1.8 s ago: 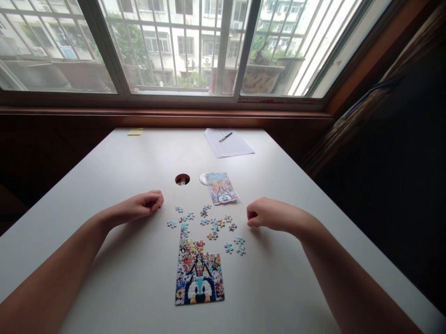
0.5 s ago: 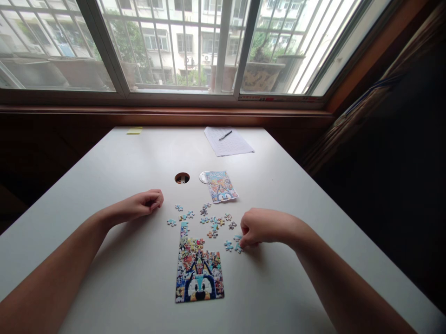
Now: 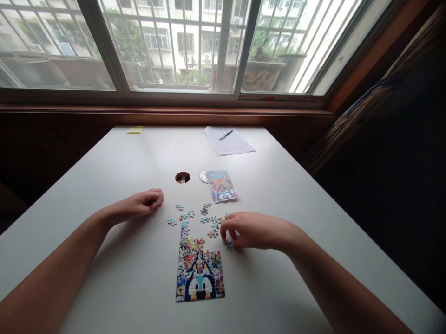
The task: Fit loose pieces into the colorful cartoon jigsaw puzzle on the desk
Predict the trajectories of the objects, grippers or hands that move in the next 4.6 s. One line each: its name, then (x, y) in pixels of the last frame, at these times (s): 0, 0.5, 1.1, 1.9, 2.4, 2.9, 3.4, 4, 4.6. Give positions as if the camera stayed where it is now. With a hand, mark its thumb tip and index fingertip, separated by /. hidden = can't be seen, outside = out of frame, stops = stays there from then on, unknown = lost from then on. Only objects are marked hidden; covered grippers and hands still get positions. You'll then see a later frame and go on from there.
right hand: (239, 246)/(226, 244) (229, 237)/(238, 240) (238, 240)/(235, 243) (232, 248)/(232, 241) (231, 244)/(232, 241) (231, 243)/(225, 241) stops

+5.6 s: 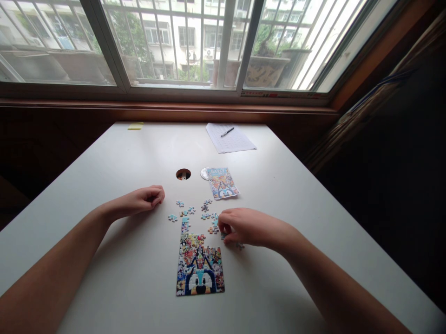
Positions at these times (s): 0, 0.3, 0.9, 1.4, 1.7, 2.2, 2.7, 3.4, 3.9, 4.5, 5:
right hand: (231, 241)/(227, 236) (228, 239)/(227, 233) (227, 232)/(226, 231) (214, 218)/(211, 215) (210, 218)/(208, 217) (210, 218)/(208, 217) (218, 206)/(217, 209) (232, 194)/(231, 197) (220, 204)/(209, 199) (217, 206)/(209, 203) (219, 204)/(216, 206)

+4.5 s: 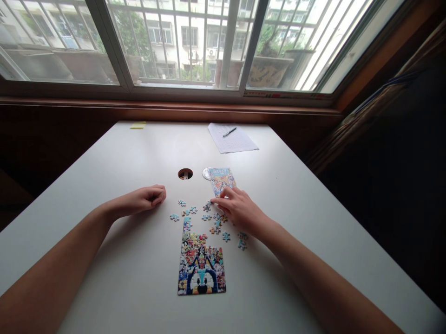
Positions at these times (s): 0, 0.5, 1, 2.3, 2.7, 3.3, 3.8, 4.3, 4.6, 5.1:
blue and pink jigsaw piece: (210, 202) (216, 204) (217, 204) (217, 208) stops
left hand: (152, 205)/(152, 204) (153, 205)/(152, 204) (154, 205)/(153, 205) (155, 205)/(153, 205) (154, 204)/(153, 204) (155, 207)/(156, 206) (171, 219)/(175, 213) (171, 219)/(172, 216) (170, 213)/(170, 212) (174, 238)/(187, 229)
right hand: (220, 206)/(212, 203) (221, 204)/(218, 206) (222, 205)/(220, 205) (223, 209)/(219, 207) (221, 209)/(219, 210) (223, 208)/(222, 208) (233, 200)/(230, 202) (242, 213)/(235, 211) (246, 220)/(238, 217) (248, 226)/(239, 222)

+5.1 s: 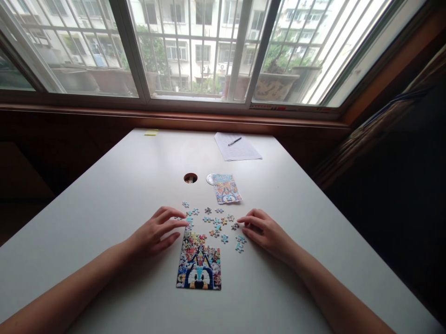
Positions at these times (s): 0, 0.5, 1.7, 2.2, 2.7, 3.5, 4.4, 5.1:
left hand: (176, 233)/(188, 226) (180, 245)/(194, 240) (169, 221)/(169, 231) (168, 225)/(164, 239) (166, 225)/(159, 241) (163, 229)/(158, 243) stops
right hand: (245, 229)/(237, 224) (245, 230)/(237, 225) (252, 210)/(246, 211) (251, 215)/(245, 215) (251, 218)/(246, 218) (252, 221)/(246, 221) (251, 221)/(245, 220) (245, 223)/(232, 215)

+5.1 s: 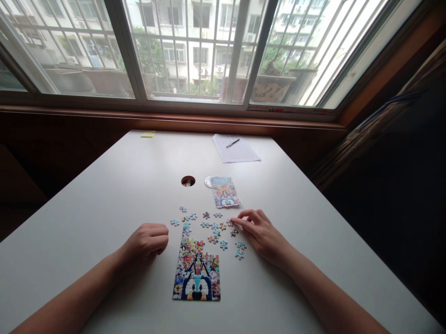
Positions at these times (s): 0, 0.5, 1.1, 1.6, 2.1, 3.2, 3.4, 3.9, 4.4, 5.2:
multicolored jigsaw piece: (230, 223) (232, 224) (234, 227) (235, 227) (235, 229) stops
left hand: (160, 239)/(154, 253) (167, 242)/(172, 248) (179, 265)/(196, 259) stops
right hand: (245, 228)/(231, 220) (240, 228)/(232, 223) (240, 227)/(237, 227) (242, 228)/(238, 228) (241, 230)/(239, 231) (240, 234)/(233, 226) stops

